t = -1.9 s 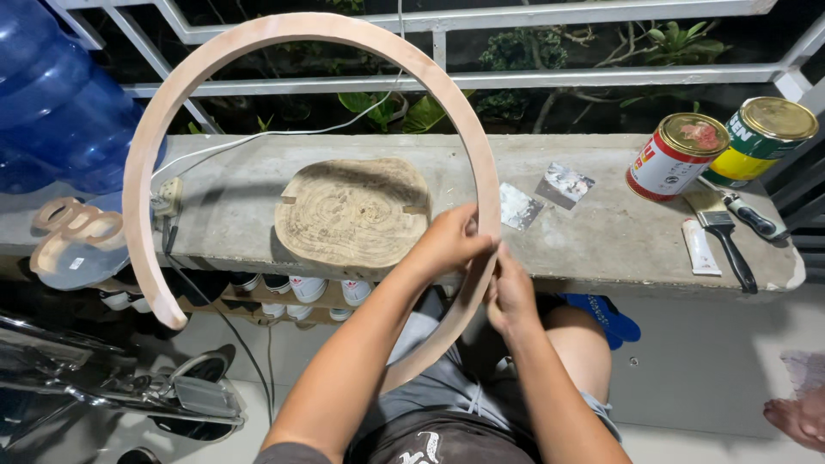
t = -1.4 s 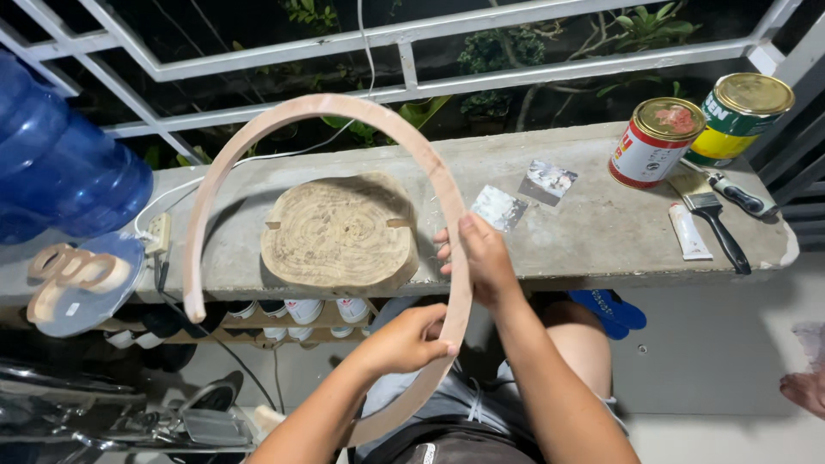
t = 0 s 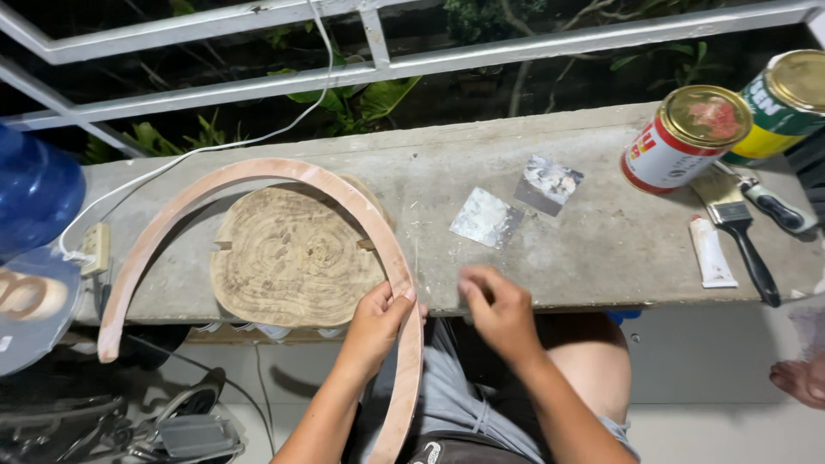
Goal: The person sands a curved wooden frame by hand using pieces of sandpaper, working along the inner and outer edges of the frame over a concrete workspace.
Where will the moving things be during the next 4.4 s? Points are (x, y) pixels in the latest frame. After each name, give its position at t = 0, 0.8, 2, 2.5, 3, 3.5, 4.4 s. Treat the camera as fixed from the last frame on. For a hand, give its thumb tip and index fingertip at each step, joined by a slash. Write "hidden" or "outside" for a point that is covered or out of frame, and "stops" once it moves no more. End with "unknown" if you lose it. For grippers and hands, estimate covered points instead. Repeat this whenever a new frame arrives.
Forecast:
curved C-shaped wooden frame: (402, 284) (399, 268) (377, 266) (378, 266) (360, 260) stops
whitish-grey square sandpaper piece: (487, 218) (482, 222) (376, 240) (357, 236) (356, 227) (347, 227) (340, 226)
left hand: (416, 290)/(419, 290) (392, 261)/(397, 252) (366, 250)/(372, 240) (363, 254)/(368, 234) (351, 243)/(355, 234) (351, 245)/(352, 231) (355, 239)/(352, 227)
right hand: (463, 286)/(457, 278) (479, 252)/(504, 205) (406, 263)/(364, 244) (400, 264)/(338, 248) (396, 248)/(336, 233) (369, 242)/(329, 239) (369, 240)/(319, 239)

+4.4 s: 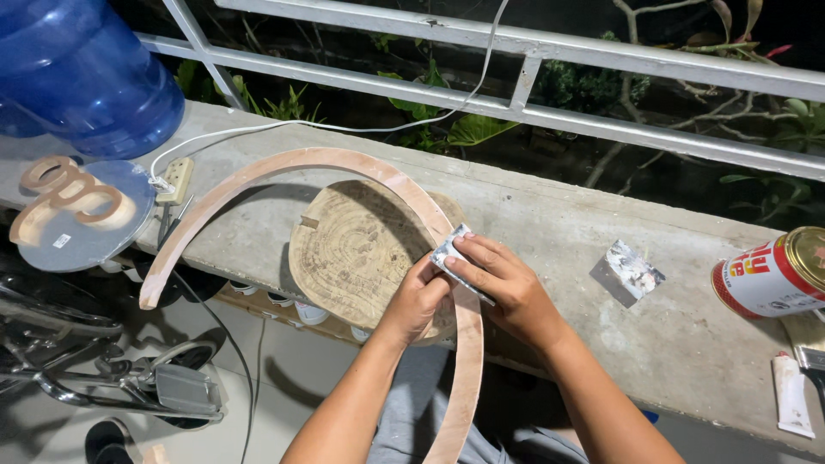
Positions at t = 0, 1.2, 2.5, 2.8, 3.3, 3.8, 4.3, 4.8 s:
curved C-shaped wooden frame: (464, 294) (467, 312) (478, 325) (478, 326) (480, 329) (479, 331) (477, 301) (475, 312)
whitish-grey square sandpaper piece: (452, 253) (460, 258) (472, 250) (474, 253) (481, 265) (478, 249) (492, 236) (462, 263)
left hand: (463, 270)/(467, 259) (466, 272)/(469, 257) (473, 287)/(477, 272) (475, 287)/(475, 276) (473, 286)/(471, 279) (475, 290)/(473, 284) (467, 292)/(466, 287) (467, 290)/(467, 266)
right hand: (482, 277)/(443, 263) (472, 281)/(448, 263) (478, 268)/(455, 250) (481, 268)/(459, 251) (485, 282)/(466, 264) (478, 269)/(462, 248) (497, 250)/(476, 227) (491, 290)/(457, 264)

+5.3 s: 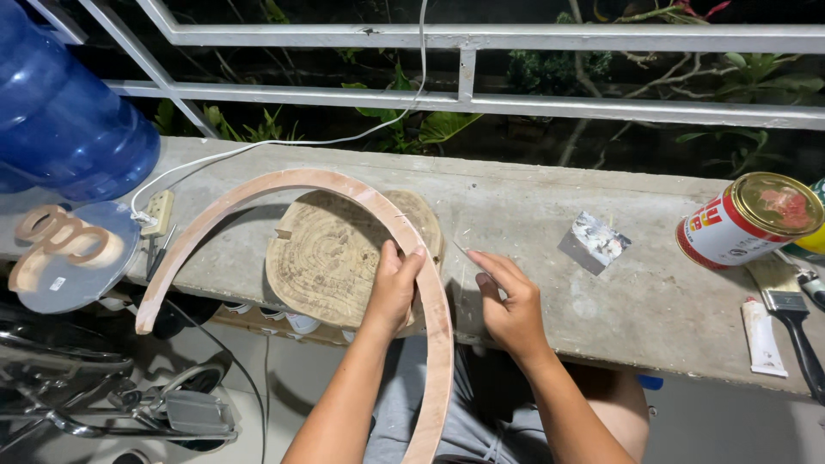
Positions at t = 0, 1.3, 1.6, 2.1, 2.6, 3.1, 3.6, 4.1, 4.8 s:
curved C-shaped wooden frame: (432, 286) (416, 287) (416, 277) (426, 275) (431, 274) (430, 277) (434, 277) stops
whitish-grey square sandpaper piece: (467, 254) (444, 316) (430, 315) (443, 306) (450, 303) (453, 301) (455, 303) stops
left hand: (420, 248)/(416, 240) (406, 275)/(427, 284) (404, 271)/(416, 298) (417, 274)/(419, 300) (421, 274)/(419, 302) (420, 278)/(419, 304) (425, 278)/(424, 304) (428, 278)/(429, 303) (430, 280)/(431, 304)
right hand: (480, 274)/(467, 251) (463, 344)/(440, 321) (445, 343)/(426, 319) (468, 340)/(443, 316) (472, 336)/(452, 308) (485, 343)/(457, 304) (487, 345)/(459, 304) (484, 351)/(458, 313) (487, 345)/(463, 305)

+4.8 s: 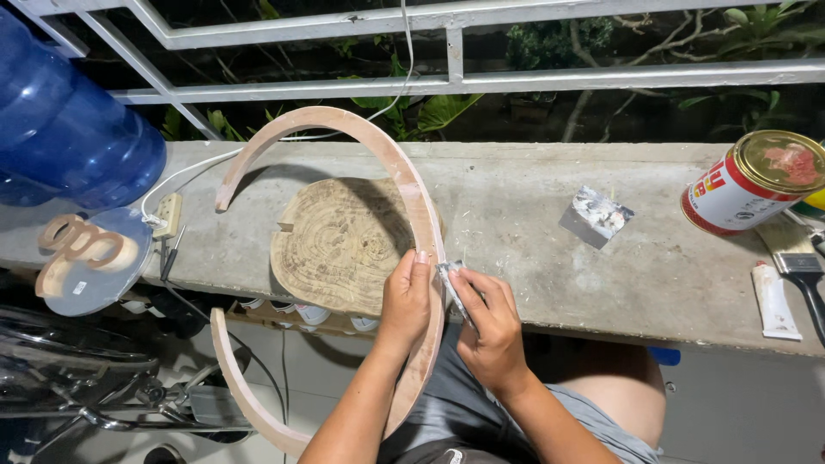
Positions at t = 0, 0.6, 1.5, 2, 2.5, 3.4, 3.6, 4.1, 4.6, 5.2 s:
curved C-shaped wooden frame: (432, 254) (433, 254) (441, 253) (439, 253) (439, 254) (439, 245) (438, 246) (447, 244) stops
whitish-grey square sandpaper piece: (450, 280) (452, 280) (458, 283) (469, 281) (464, 273) (496, 257) (507, 251) stops
left hand: (422, 255)/(425, 279) (423, 254)/(425, 279) (431, 252)/(431, 279) (423, 253)/(436, 270) (430, 249)/(439, 270) (431, 255)/(433, 277) (431, 257)/(436, 273) (442, 268)/(458, 274) (440, 290)/(458, 251) (453, 266)/(462, 251)
right hand: (481, 315)/(453, 275) (478, 313)/(455, 273) (472, 306)/(463, 263) (477, 287)/(467, 253) (471, 270)/(458, 239) (498, 255)/(518, 217) (487, 247)/(494, 224) (446, 262)/(442, 265) (452, 274)/(455, 272) (468, 249)/(483, 195)

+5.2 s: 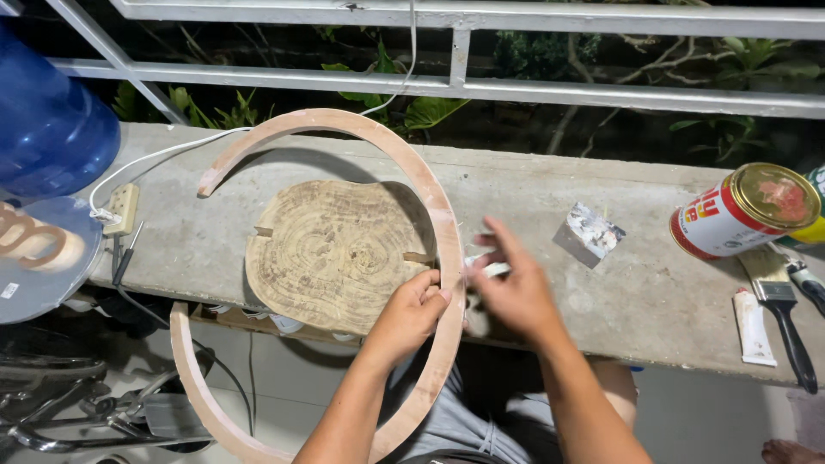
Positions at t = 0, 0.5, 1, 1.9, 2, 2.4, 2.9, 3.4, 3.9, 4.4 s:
whitish-grey square sandpaper piece: (487, 268) (487, 268) (487, 268) (487, 268) (487, 268) (499, 275) (499, 275) (514, 280) (548, 289) (545, 300)
left hand: (455, 294)/(464, 277) (445, 289)/(452, 269) (444, 277)/(450, 254) (435, 273)/(441, 258) (438, 271)/(446, 257) (437, 271)/(446, 261) (428, 271)/(435, 262) (432, 275)/(444, 265) (431, 276)/(441, 265) (439, 269)/(448, 258)
right hand: (471, 276)/(489, 218) (497, 281)/(488, 260) (460, 307)/(474, 261) (463, 337)/(457, 322) (480, 313)/(481, 317) (491, 298)/(523, 256) (484, 299)/(525, 255) (511, 289)/(550, 234) (566, 289)/(586, 274) (561, 287)/(558, 274)

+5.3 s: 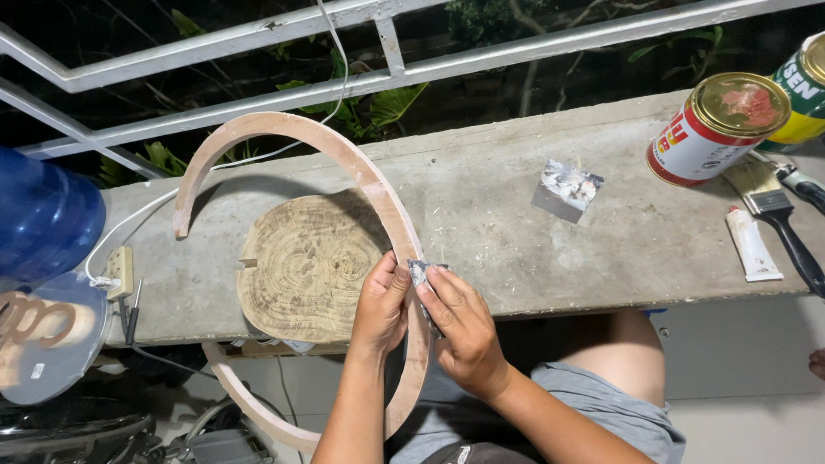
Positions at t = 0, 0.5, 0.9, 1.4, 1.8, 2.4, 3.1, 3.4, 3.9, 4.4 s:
whitish-grey square sandpaper piece: (424, 276) (419, 271) (418, 268) (411, 270) (409, 267) (411, 266) (412, 267) stops
right hand: (452, 325)/(422, 289) (438, 320)/(421, 283) (441, 315)/(424, 281) (429, 317)/(416, 283) (428, 313)/(417, 281) (437, 311)/(419, 280) (447, 306)/(421, 282) (453, 309)/(423, 279) stops

